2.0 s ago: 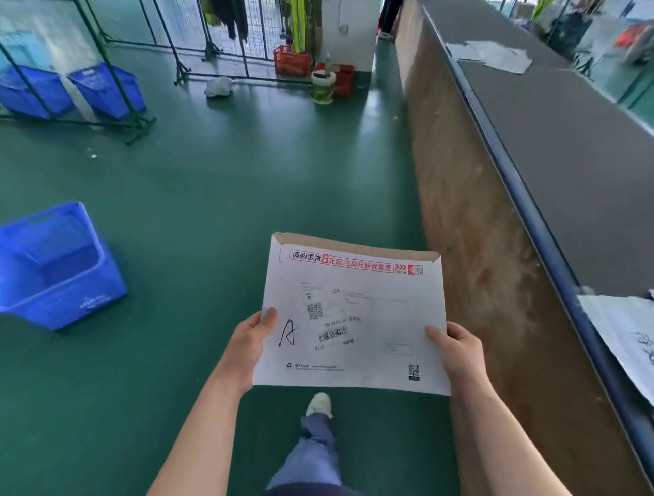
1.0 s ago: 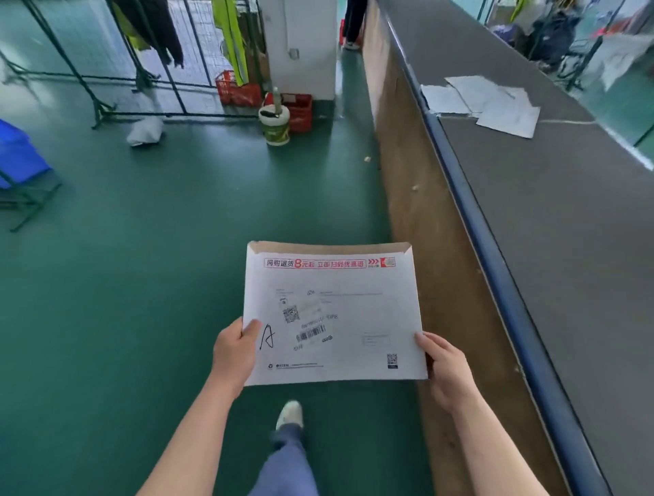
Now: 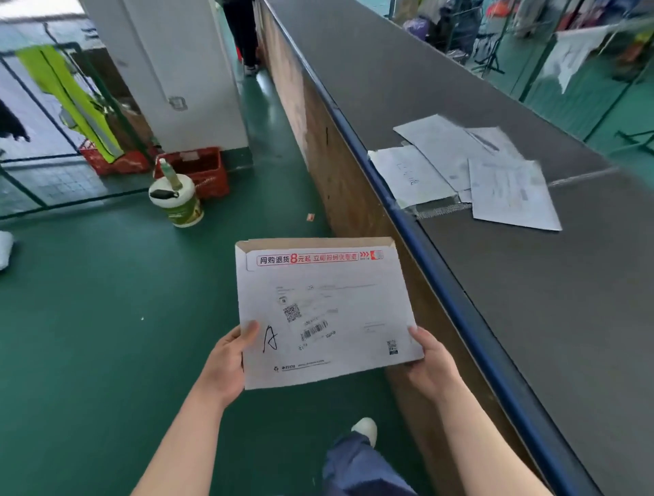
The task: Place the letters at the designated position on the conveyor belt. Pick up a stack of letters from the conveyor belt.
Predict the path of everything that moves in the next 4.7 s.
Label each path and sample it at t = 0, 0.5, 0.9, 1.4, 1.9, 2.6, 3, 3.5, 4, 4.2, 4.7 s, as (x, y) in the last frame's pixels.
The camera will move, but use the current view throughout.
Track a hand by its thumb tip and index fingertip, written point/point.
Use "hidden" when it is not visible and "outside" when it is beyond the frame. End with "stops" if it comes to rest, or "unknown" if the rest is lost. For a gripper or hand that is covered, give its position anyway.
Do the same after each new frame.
white envelope with red print marked A: (325, 312) (392, 216) (464, 168) (474, 161) (474, 161) hidden hidden hidden hidden hidden hidden
left hand: (255, 321)/(272, 321) (341, 195)/(348, 196) (393, 152)/(395, 153) (427, 142)/(417, 130) (515, 315)/(528, 308) outside unknown
right hand: (408, 327)/(402, 327) (439, 243)/(438, 241) (476, 183)/(479, 182) (497, 165)/(518, 187) (513, 353)/(521, 361) outside unknown

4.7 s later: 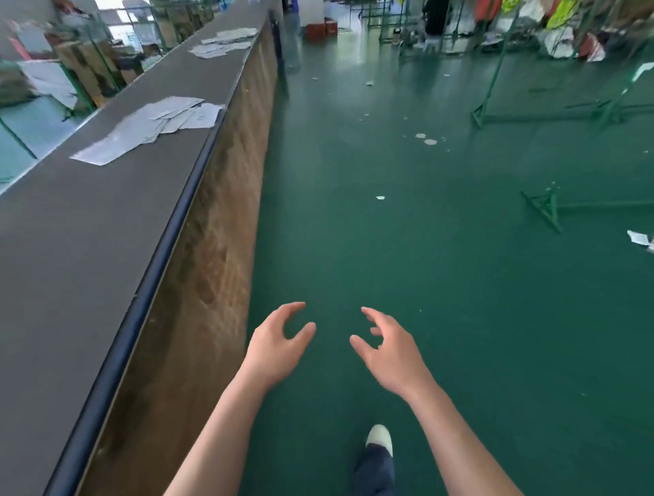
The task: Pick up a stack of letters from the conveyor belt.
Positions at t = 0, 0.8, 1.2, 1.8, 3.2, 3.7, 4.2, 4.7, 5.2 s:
left hand: (312, 323)/(306, 302) (275, 120)/(275, 110) (301, 100)/(301, 95) (292, 60)/(291, 57) (275, 24)/(274, 24) (282, 21)/(282, 22) (270, 12)/(269, 13) (253, 16)/(252, 16) (251, 22)/(248, 24)
right hand: (354, 334)/(363, 304) (301, 122)/(302, 117) (321, 95)/(323, 92) (307, 58)/(307, 58) (282, 23)/(282, 24) (291, 19)/(292, 21) (276, 12)/(275, 14) (262, 14)/(261, 15) (258, 22)/(257, 24)

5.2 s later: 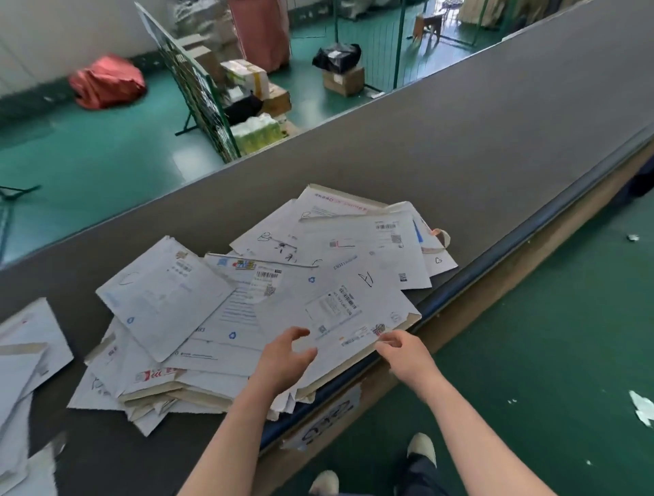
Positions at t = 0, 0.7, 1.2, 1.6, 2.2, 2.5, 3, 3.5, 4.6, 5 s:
white envelope with blue print marked A: (335, 315) (346, 315) (327, 313) (290, 307) (183, 388) (181, 392) (178, 397) (242, 380) (231, 387) (196, 410)
white envelope with blue print marked C: (166, 295) (166, 295) (166, 295) (166, 295) (167, 287) (177, 287) (190, 287) (262, 288) (306, 383) (290, 420)
worn white envelope with blue text marked A: (237, 307) (237, 307) (237, 307) (237, 307) (237, 307) (237, 307) (237, 307) (237, 307) (237, 307) (261, 302)
left hand: (314, 347)/(308, 328) (384, 397)/(350, 354) (328, 358)/(292, 347) (262, 345)/(261, 342) (158, 426)/(160, 419) (155, 430)/(156, 424) (159, 436)/(157, 429) (227, 421)/(225, 414) (227, 435)/(221, 422) (193, 459)/(184, 448)
right hand: (376, 343)/(378, 338) (381, 337)/(379, 331) (368, 322)/(357, 317) (329, 293)/(318, 288) (202, 300)/(235, 285) (204, 315)/(246, 291) (243, 293)/(245, 293) (308, 287)/(305, 275) (303, 321)/(296, 321) (306, 289)/(312, 267)

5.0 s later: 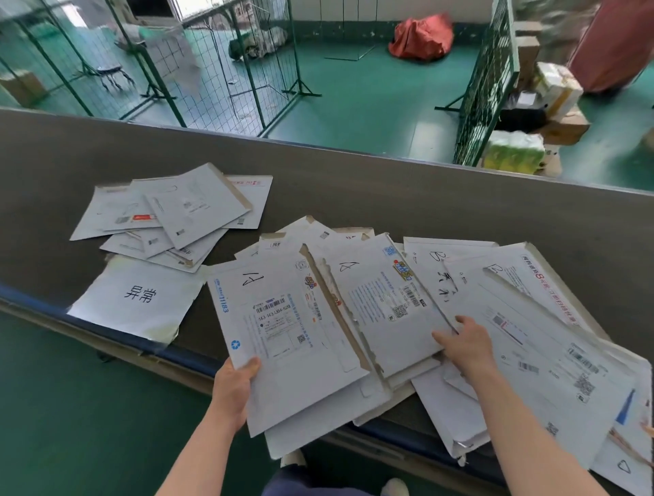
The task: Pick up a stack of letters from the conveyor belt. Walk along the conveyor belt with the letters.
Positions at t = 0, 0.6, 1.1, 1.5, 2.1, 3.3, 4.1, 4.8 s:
white envelope with blue print marked A: (284, 332) (278, 318) (293, 339) (309, 361) (178, 396) outside outside outside
white envelope with blue print marked C: (327, 409) (317, 396) (333, 419) (355, 445) (273, 446) outside outside outside
worn white envelope with blue text marked A: (385, 303) (370, 302) (387, 312) (411, 323) (275, 320) outside outside outside
left hand: (258, 363)/(260, 349) (254, 340)/(254, 328) (269, 362)/(269, 349) (287, 392)/(281, 376) (173, 455)/(171, 428) outside outside outside
right hand: (433, 335)/(457, 322) (403, 348)/(458, 338) (424, 358)/(458, 327) (454, 375)/(477, 365) (346, 344)/(338, 335) outside outside outside

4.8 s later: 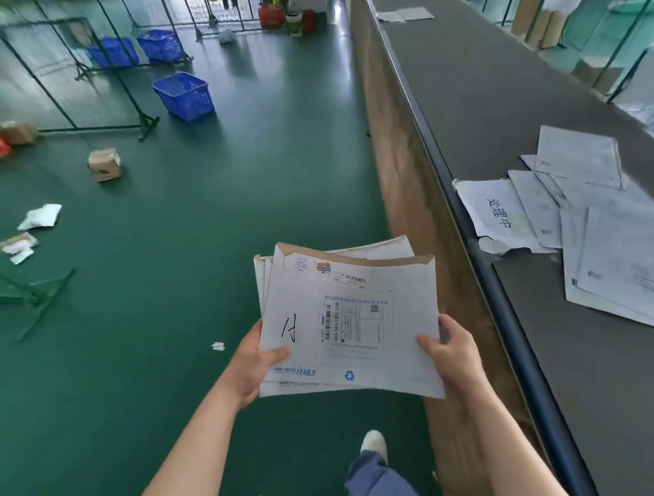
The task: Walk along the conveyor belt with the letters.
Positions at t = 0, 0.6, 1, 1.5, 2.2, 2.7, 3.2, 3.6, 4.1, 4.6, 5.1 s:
white envelope with blue print marked A: (353, 322) (310, 166) (327, 116) (333, 70) (324, 36) (326, 23) (316, 14) (320, 3) outside outside outside
white envelope with blue print marked C: (317, 387) (290, 179) (301, 115) (319, 60) (308, 26) (318, 11) (307, 2) outside outside outside outside
worn white envelope with blue text marked A: (378, 251) (299, 95) (329, 48) (340, 12) hidden hidden hidden hidden hidden hidden hidden
left hand: (289, 353)/(289, 323) (272, 162)/(273, 168) (290, 105)/(290, 105) (305, 50)/(305, 49) (291, 19)/(288, 21) (305, 0)/(307, 3) outside outside outside outside outside
right hand: (416, 333)/(421, 319) (339, 128)/(340, 132) (351, 78)/(352, 82) (353, 40)/(354, 38) (334, 9)/(334, 6) (340, 1)/(341, 4) outside outside outside outside outside

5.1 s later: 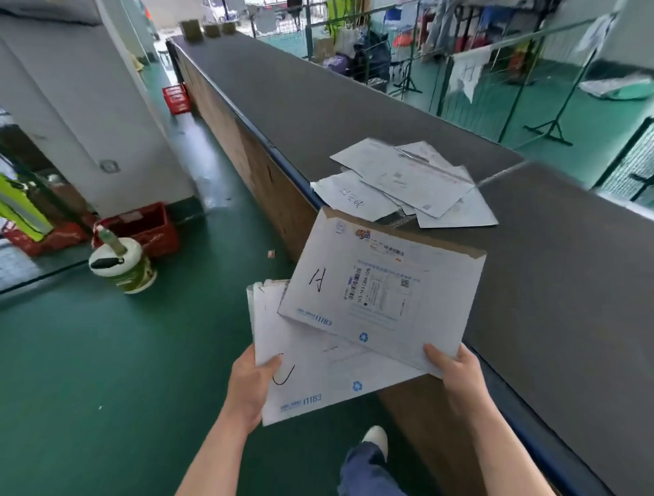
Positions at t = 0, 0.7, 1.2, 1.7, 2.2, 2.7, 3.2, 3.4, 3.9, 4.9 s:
white envelope with blue print marked A: (382, 289) (447, 175) (441, 162) (441, 162) hidden hidden hidden hidden hidden hidden
white envelope with blue print marked C: (327, 363) (365, 200) (388, 209) (443, 262) outside outside hidden hidden hidden hidden
left hand: (279, 360)/(283, 345) (329, 197)/(331, 189) (357, 195)/(365, 191) (420, 231)/(432, 229) (574, 472)/(610, 494) outside unknown
right hand: (424, 344)/(428, 338) (450, 190)/(455, 183) (458, 184)/(476, 199) (477, 307)/(495, 309) outside unknown

